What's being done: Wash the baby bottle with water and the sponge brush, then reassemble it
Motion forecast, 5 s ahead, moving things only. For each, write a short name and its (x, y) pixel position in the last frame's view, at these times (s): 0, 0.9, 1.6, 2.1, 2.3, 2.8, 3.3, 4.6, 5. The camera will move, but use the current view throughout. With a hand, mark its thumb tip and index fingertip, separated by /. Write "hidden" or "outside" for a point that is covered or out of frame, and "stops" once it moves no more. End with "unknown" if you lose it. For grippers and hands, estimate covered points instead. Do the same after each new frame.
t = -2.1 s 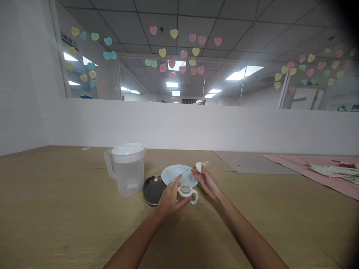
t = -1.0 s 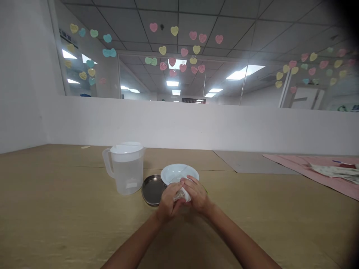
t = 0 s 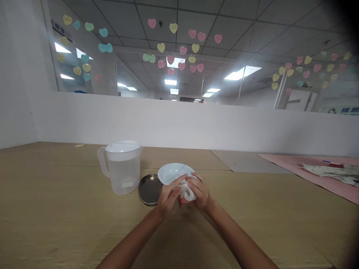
translucent lidded pitcher: (124, 168) (124, 168) (124, 168) (133, 165) (136, 163) (143, 160) (145, 162) (149, 157) (154, 162)
white screw collar ring: (188, 190) (211, 174) (192, 178) hidden hidden hidden hidden hidden hidden
clear silicone nipple: (181, 190) (165, 182) hidden hidden hidden hidden hidden hidden hidden
left hand: (179, 187)/(186, 177) (162, 185)/(166, 172) (171, 181)/(171, 182) unknown
right hand: (182, 202)/(186, 188) (203, 178)/(209, 167) (187, 177)/(190, 175) (188, 177)/(189, 178) (189, 177)/(190, 174) stops

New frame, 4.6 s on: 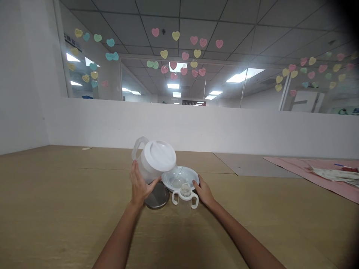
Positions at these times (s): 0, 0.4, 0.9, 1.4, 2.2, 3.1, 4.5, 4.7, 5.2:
translucent lidded pitcher: (154, 161) (158, 165) (126, 167) (129, 169) stops
yellow sponge brush with green handle: hidden hidden hidden hidden (202, 186) (201, 174) (186, 175) stops
clear silicone nipple: hidden hidden hidden hidden hidden (173, 184) (167, 175) stops
left hand: (159, 178)/(137, 162) (158, 181)/(141, 166) (142, 170)/(110, 172) (148, 171)/(122, 167) (177, 181)/(175, 187) (175, 182)/(174, 184) (170, 175)/(163, 165) (169, 175)/(164, 166) (168, 175)/(165, 168)
right hand: (194, 181)/(193, 176) (195, 181)/(193, 175) (195, 181)/(194, 175) (194, 180)/(194, 174) (201, 187)/(201, 185) (208, 181)/(205, 178) (197, 185)/(194, 182) stops

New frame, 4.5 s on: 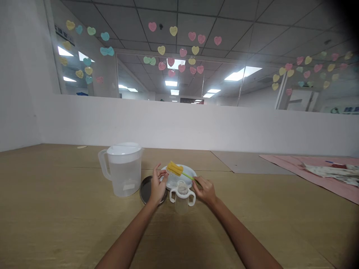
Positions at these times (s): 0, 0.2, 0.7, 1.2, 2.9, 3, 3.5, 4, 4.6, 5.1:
yellow sponge brush with green handle: (183, 173) (183, 173) (183, 174) (182, 178) (185, 177) (185, 178) (187, 177) (191, 169) (186, 177) (186, 175)
left hand: (167, 174)/(160, 164) (166, 173)/(161, 164) (165, 173)/(162, 166) (164, 171)/(158, 165) (155, 178)/(156, 174) (164, 176)/(165, 175) (173, 182)/(173, 175) (174, 181)/(168, 169) (176, 183)/(173, 172) (173, 180)/(172, 172)
right hand: (194, 183)/(192, 180) (194, 183)/(191, 180) (195, 183)/(192, 180) (196, 183)/(194, 181) (195, 176)/(196, 177) (195, 175)/(196, 177) (199, 171)/(200, 175) (207, 167)/(206, 174) (202, 169)/(202, 175) (202, 169)/(202, 174)

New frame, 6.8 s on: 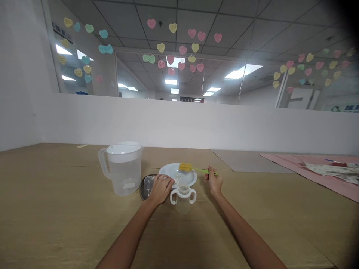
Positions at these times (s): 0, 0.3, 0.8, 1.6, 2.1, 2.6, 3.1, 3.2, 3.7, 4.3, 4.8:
yellow sponge brush with green handle: (194, 170) (186, 174) (185, 175) (186, 176) (185, 175) (188, 169) (189, 172) (189, 173) (191, 172) (193, 174) (187, 180)
thin straw with white weight: hidden hidden hidden hidden (167, 177) (163, 173) (153, 191) (153, 191) (154, 191) (156, 190) hidden
left hand: (173, 180)/(175, 184) (173, 180)/(174, 182) (174, 180)/(174, 183) (174, 180)/(174, 182) (169, 176)/(170, 171) (162, 175)/(166, 169) (149, 184)/(154, 185) (149, 185)/(154, 185) (150, 187)/(155, 188) (149, 187)/(155, 185) (165, 187)/(169, 179)
right hand: (210, 166)/(206, 171) (201, 169)/(198, 173) (202, 168)/(199, 174) (201, 169)/(199, 174) (204, 168)/(203, 174) (206, 168)/(205, 173) (207, 168)/(206, 173) (208, 168)/(206, 173) (209, 167)/(207, 173) (211, 166)/(208, 172) (202, 169)/(199, 175)

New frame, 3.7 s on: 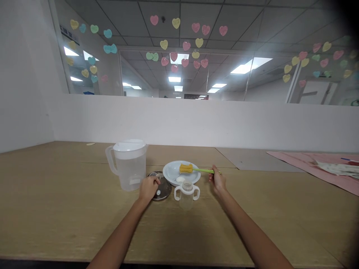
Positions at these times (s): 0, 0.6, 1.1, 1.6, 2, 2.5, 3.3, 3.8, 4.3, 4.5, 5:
yellow sponge brush with green handle: (195, 170) (197, 171) (191, 177) (189, 174) (185, 173) (185, 175) (185, 176) (186, 170) (185, 174) (185, 173) (189, 168)
white screw collar ring: (180, 179) (180, 179) (175, 178) (175, 176) (169, 175) (172, 176) (165, 173) (170, 176) (167, 172) (161, 169) (154, 175)
left hand: (154, 183)/(160, 184) (153, 183)/(160, 181) (169, 183)/(173, 176) (171, 184)/(173, 174) (170, 180)/(169, 169) (171, 182)/(171, 170) (168, 180)/(165, 166) (170, 181)/(166, 167) (167, 177)/(167, 167) (162, 175)/(160, 166) (156, 176)/(158, 169)
right hand: (213, 165)/(211, 170) (215, 164)/(211, 169) (205, 166)/(203, 172) (206, 165)/(205, 172) (201, 166)/(199, 172) (201, 167)/(197, 172) (202, 166)/(199, 172) (203, 165)/(200, 170) (202, 166)/(199, 170) (203, 166)/(199, 170) (207, 164)/(204, 169)

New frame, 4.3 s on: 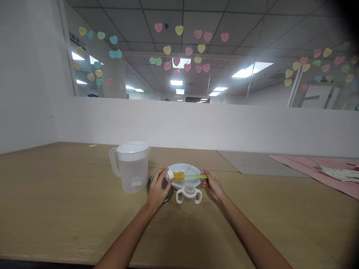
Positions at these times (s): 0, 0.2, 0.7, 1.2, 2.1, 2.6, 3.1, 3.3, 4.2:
clear baby bottle with white handles: (189, 197) (189, 197) (189, 197) (189, 197) (189, 197) (189, 197) (189, 197) (193, 200) (168, 183)
yellow sponge brush with green handle: (187, 176) (187, 176) (191, 170) (194, 169) (193, 171) stops
white screw collar ring: (169, 175) (163, 171) (156, 177) (160, 186) (159, 185) (159, 185) (157, 188) (157, 188) hidden
left hand: (169, 180)/(169, 170) (164, 178)/(162, 168) (158, 178)/(159, 171) (163, 184)/(162, 183) (160, 185)/(158, 184) (160, 186)/(160, 184) (186, 200)/(186, 184) (193, 205)/(190, 186) (174, 183)/(174, 173)
right hand: (204, 169)/(201, 173) (205, 169)/(201, 174) (208, 167)/(206, 172) (212, 168)/(210, 174) stops

